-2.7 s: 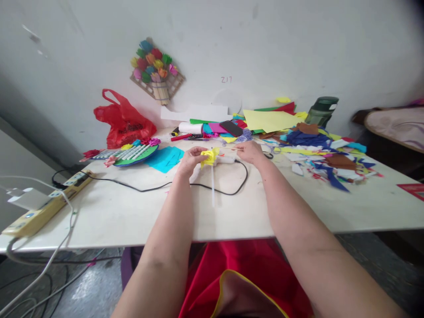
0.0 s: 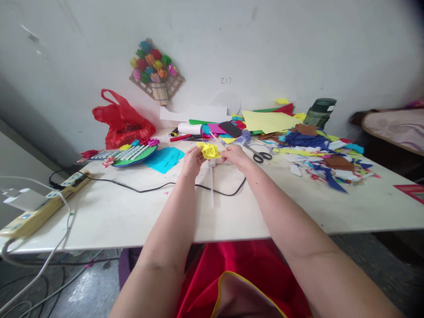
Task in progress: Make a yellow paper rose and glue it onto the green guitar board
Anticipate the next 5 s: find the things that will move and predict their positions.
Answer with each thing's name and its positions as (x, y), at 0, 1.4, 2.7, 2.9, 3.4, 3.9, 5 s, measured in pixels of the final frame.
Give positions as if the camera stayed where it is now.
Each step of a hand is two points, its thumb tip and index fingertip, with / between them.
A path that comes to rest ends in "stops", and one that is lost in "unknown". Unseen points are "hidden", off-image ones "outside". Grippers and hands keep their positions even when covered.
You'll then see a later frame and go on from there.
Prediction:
yellow paper rose on a thin stick: (209, 151) (212, 164) (208, 166) stops
left hand: (201, 147)/(202, 147) (212, 154)/(214, 154) (209, 155)/(206, 157) (210, 156)/(207, 158) (211, 157)/(209, 156) (212, 156)/(213, 156) (210, 156)/(212, 158)
right hand: (221, 154)/(222, 158) (216, 152)/(224, 156) (216, 151)/(214, 154) (216, 152)/(211, 151) stops

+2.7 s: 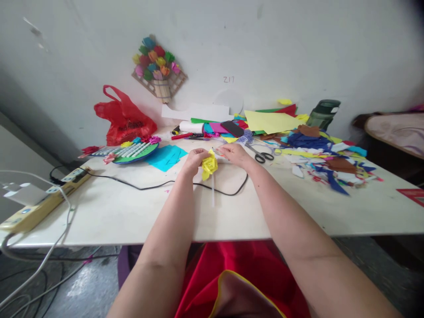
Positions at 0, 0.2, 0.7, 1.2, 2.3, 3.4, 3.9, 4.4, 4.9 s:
left hand: (211, 155)/(208, 156) (212, 155)/(209, 157) (213, 156)/(211, 155) (214, 155)/(215, 155) (212, 155)/(214, 157) (216, 158)/(218, 158) (215, 158)/(218, 157) stops

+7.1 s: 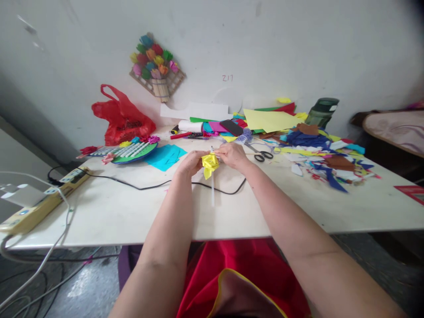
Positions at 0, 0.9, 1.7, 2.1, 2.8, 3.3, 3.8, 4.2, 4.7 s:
yellow paper rose on a thin stick: (210, 163) (210, 162) (211, 161) (211, 161) (211, 162) (211, 161) (211, 162) (212, 159) (214, 155)

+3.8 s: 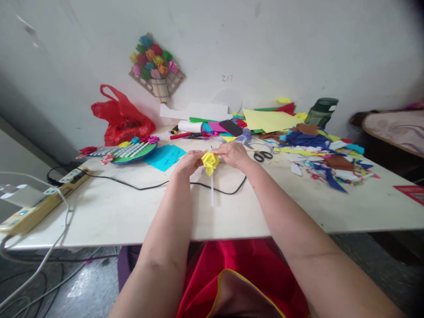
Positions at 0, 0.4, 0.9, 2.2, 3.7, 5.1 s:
yellow paper rose on a thin stick: (210, 162) (211, 159) (213, 155) (209, 157) (199, 157) (197, 153)
white hot glue gun: hidden hidden hidden hidden (212, 159) (230, 150)
left hand: (209, 152)/(207, 157) (209, 150)/(210, 151) (217, 158)/(214, 147) (214, 160)/(210, 149) (195, 146)/(195, 152) (192, 147)/(194, 151)
right hand: (219, 153)/(211, 152) (220, 151)/(212, 150) (221, 149)/(214, 149) (219, 153)/(210, 152) (219, 154)/(216, 152) (231, 158)/(231, 156)

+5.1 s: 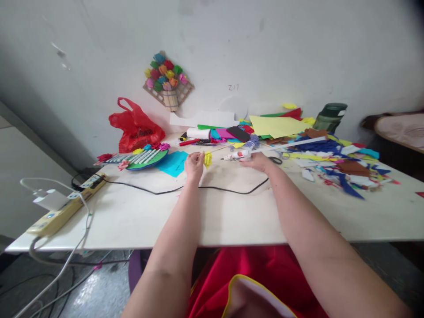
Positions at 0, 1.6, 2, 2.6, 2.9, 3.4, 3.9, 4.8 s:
white hot glue gun: (240, 155) (234, 154) (233, 154) (231, 153) (233, 152) (236, 152) (229, 158) (222, 162)
left hand: (203, 153)/(204, 157) (209, 155)/(210, 162) (208, 154)/(209, 161) (207, 154)/(208, 160) (206, 155)/(207, 159) (201, 151)/(200, 155) (194, 150)/(195, 155) (204, 151)/(204, 155)

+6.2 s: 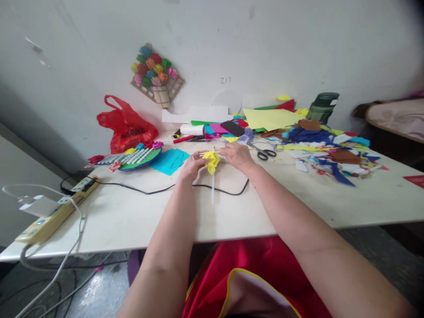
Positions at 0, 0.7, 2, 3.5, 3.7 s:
left hand: (210, 160)/(208, 152) (207, 159)/(203, 150) (207, 156)/(202, 146) (216, 157)/(215, 158) (215, 157)/(214, 160)

